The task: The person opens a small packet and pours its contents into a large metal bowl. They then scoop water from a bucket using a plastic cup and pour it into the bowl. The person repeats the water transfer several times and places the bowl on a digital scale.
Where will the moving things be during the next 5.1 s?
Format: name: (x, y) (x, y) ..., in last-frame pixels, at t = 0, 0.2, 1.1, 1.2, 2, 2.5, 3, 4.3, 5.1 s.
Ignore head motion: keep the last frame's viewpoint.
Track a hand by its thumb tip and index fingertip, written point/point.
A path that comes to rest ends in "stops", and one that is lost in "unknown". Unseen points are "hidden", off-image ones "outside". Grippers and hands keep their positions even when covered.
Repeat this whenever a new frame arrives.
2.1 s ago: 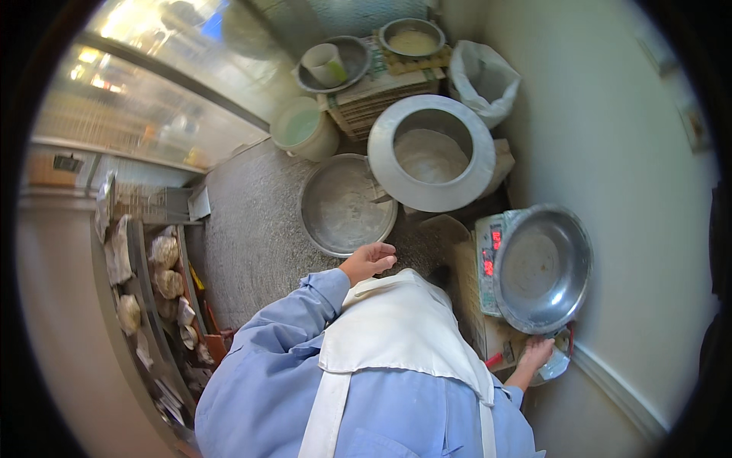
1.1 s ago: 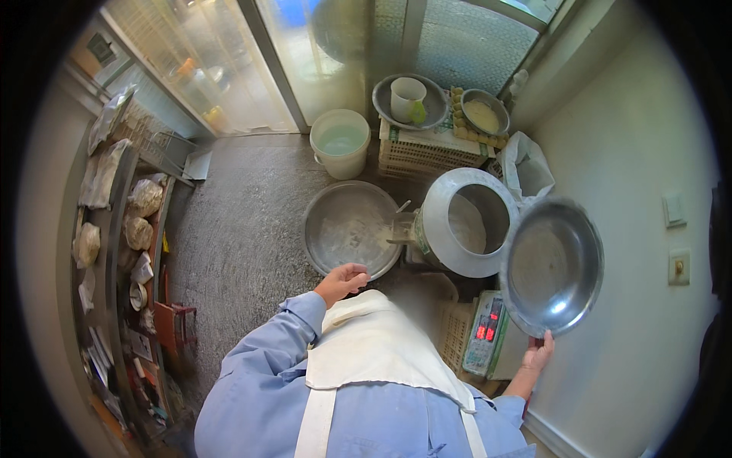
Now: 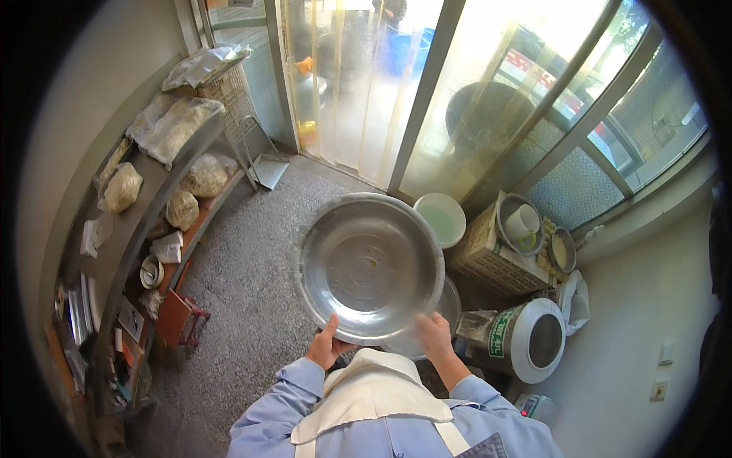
large metal bowl: (369, 268) (373, 247) (356, 178) (357, 175) (383, 168) (386, 177) (383, 181) (377, 198) (405, 214)
plastic cup with green handle: (522, 224) (522, 224) (522, 224) (522, 224) (522, 224) (522, 224) (522, 224) (497, 208) (439, 212)
wooden spatula: hidden hidden (526, 216) (526, 216) (523, 236) (547, 239) (536, 261) (528, 242) (528, 242)
left hand: (333, 314)/(348, 314) (309, 278)/(331, 284) (314, 184)/(318, 192) (316, 180)/(320, 188) (351, 162)/(353, 169) (356, 169)/(356, 175) (356, 172)/(356, 178) (346, 194)/(344, 200) (377, 215)/(375, 221)
right hand: (421, 315)/(418, 315) (423, 296)/(419, 295) (430, 233)/(431, 239) (445, 240)/(443, 247) (529, 252)/(526, 257) (556, 265)/(555, 268) (542, 271)/(541, 274) (511, 217)/(510, 223) (438, 220)/(449, 224)

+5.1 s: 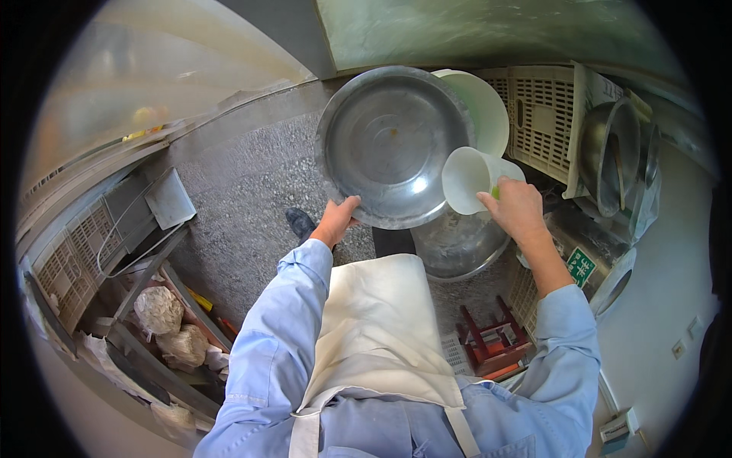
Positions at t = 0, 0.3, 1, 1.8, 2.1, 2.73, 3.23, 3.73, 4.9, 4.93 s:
large metal bowl: (395, 147) (399, 145) (398, 146) (347, 185) (347, 196) (354, 181) (374, 169) (394, 154) (400, 153) (400, 154)
plastic cup with green handle: (480, 181) (481, 178) (482, 158) (454, 123) (444, 121) (438, 114) (497, 122) (499, 152) (497, 167) (495, 167)
left hand: (358, 198)/(356, 193) (362, 196)/(360, 190) (361, 198)/(359, 190) (304, 240)/(300, 226) (305, 252)/(302, 237) (315, 237)/(312, 224) (330, 221)/(327, 212) (351, 206)/(348, 197) (360, 204)/(359, 195) (360, 204)/(359, 195)
right hand: (483, 197)/(503, 195) (463, 195)/(481, 193) (471, 180)/(493, 181) (447, 132)/(448, 134) (433, 128)/(433, 130) (466, 120)/(461, 132) (531, 135)/(526, 147) (543, 149)/(550, 168) (478, 191)/(484, 191) (477, 192)/(482, 192)

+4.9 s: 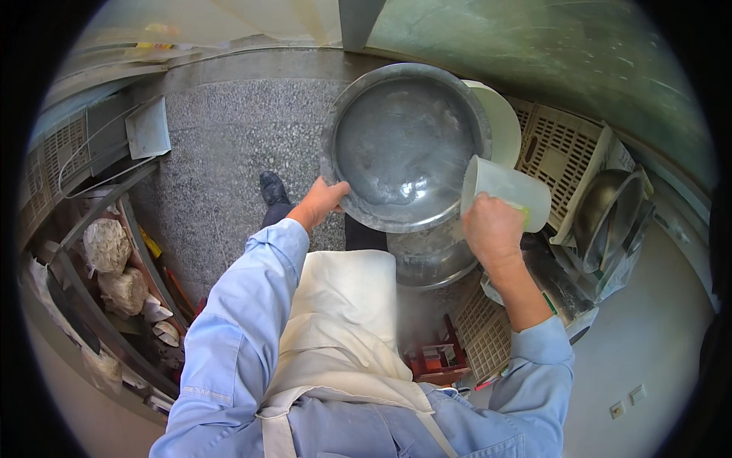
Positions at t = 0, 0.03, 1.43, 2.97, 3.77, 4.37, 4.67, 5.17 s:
large metal bowl: (406, 148) (406, 148) (381, 151) (402, 158) (413, 152) (410, 147) (409, 146) (403, 146)
plastic cup with green handle: (504, 194) (503, 192) (453, 119) (515, 182) (496, 189) (506, 189) (500, 190) (523, 164)
left hand: (348, 186)/(348, 178) (348, 186)/(348, 177) (329, 195)/(327, 186) (343, 195)/(345, 189) (357, 184)/(358, 179) (354, 184)/(355, 170) (353, 182)/(352, 171) (345, 185)/(344, 176)
right hand: (479, 211)/(484, 212) (477, 211)/(481, 212) (449, 125)/(452, 133) (548, 206)/(542, 217) (513, 195)/(518, 202) (479, 198)/(484, 200) (473, 203)/(481, 205) (547, 186)/(541, 195)

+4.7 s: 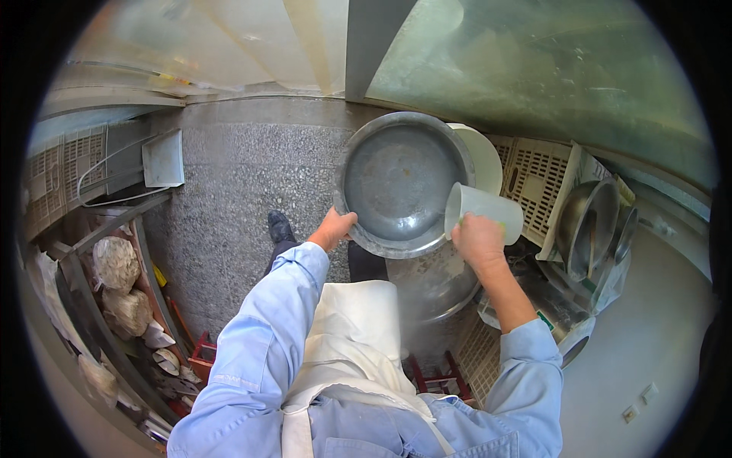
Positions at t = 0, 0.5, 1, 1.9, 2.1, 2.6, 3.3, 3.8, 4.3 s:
large metal bowl: (404, 184) (399, 185) (387, 186) (382, 190) (381, 189) (389, 186) (397, 185) stops
plastic cup with green handle: (483, 213) (500, 191) (457, 160) (441, 158) (452, 165) (498, 182) (483, 214) (494, 224) (482, 218)
left hand: (356, 217)/(354, 208) (349, 219)/(348, 212) (338, 224)/(337, 217) (336, 226)/(335, 222) (333, 227)/(330, 220) (338, 222)/(339, 214) (347, 220)/(346, 214) (348, 220)/(347, 212) (345, 221)/(338, 215)
right hand: (461, 226)/(468, 229) (526, 207)/(522, 215) (462, 174)/(460, 177) (451, 172)/(449, 177) (469, 182)/(461, 185) (522, 210)/(518, 216) (508, 222)/(514, 235) (475, 235)/(484, 239) (461, 237)/(474, 244)

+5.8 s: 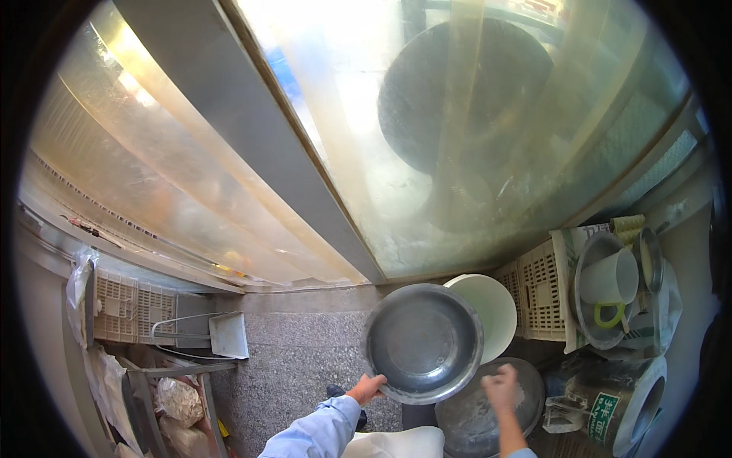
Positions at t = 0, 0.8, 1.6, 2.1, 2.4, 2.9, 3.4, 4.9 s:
large metal bowl: (423, 343) (420, 351) (442, 418) outside outside hidden hidden (647, 444)
left hand: (386, 379)/(387, 375) (381, 392)/(382, 384) (348, 443)/(356, 430) outside outside outside outside (634, 444)/(623, 443)
right hand: (487, 378)/(502, 366) (448, 393)/(454, 380) outside/(452, 457) outside outside unknown

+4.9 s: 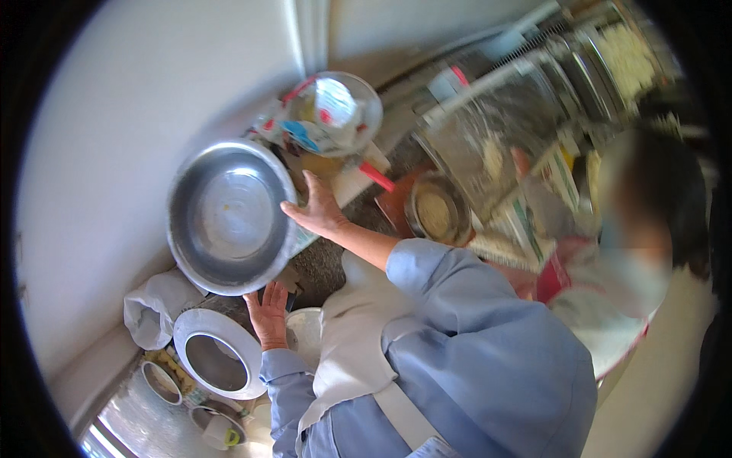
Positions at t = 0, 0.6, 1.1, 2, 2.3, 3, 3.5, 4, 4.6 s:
left hand: (244, 296)/(256, 281) (262, 328)/(275, 317) (266, 347)/(277, 336) (291, 371)/(295, 364) (291, 377)/(295, 372) (297, 393)/(299, 387) (311, 389)/(312, 384) (336, 385)/(338, 380) (334, 397)/(338, 392)
right hand: (286, 206)/(309, 169) (303, 293)/(303, 297) (296, 319)/(291, 324) (294, 331)/(297, 325) (306, 344)/(310, 337) (279, 367)/(279, 364) (258, 442)/(249, 432) outside outside

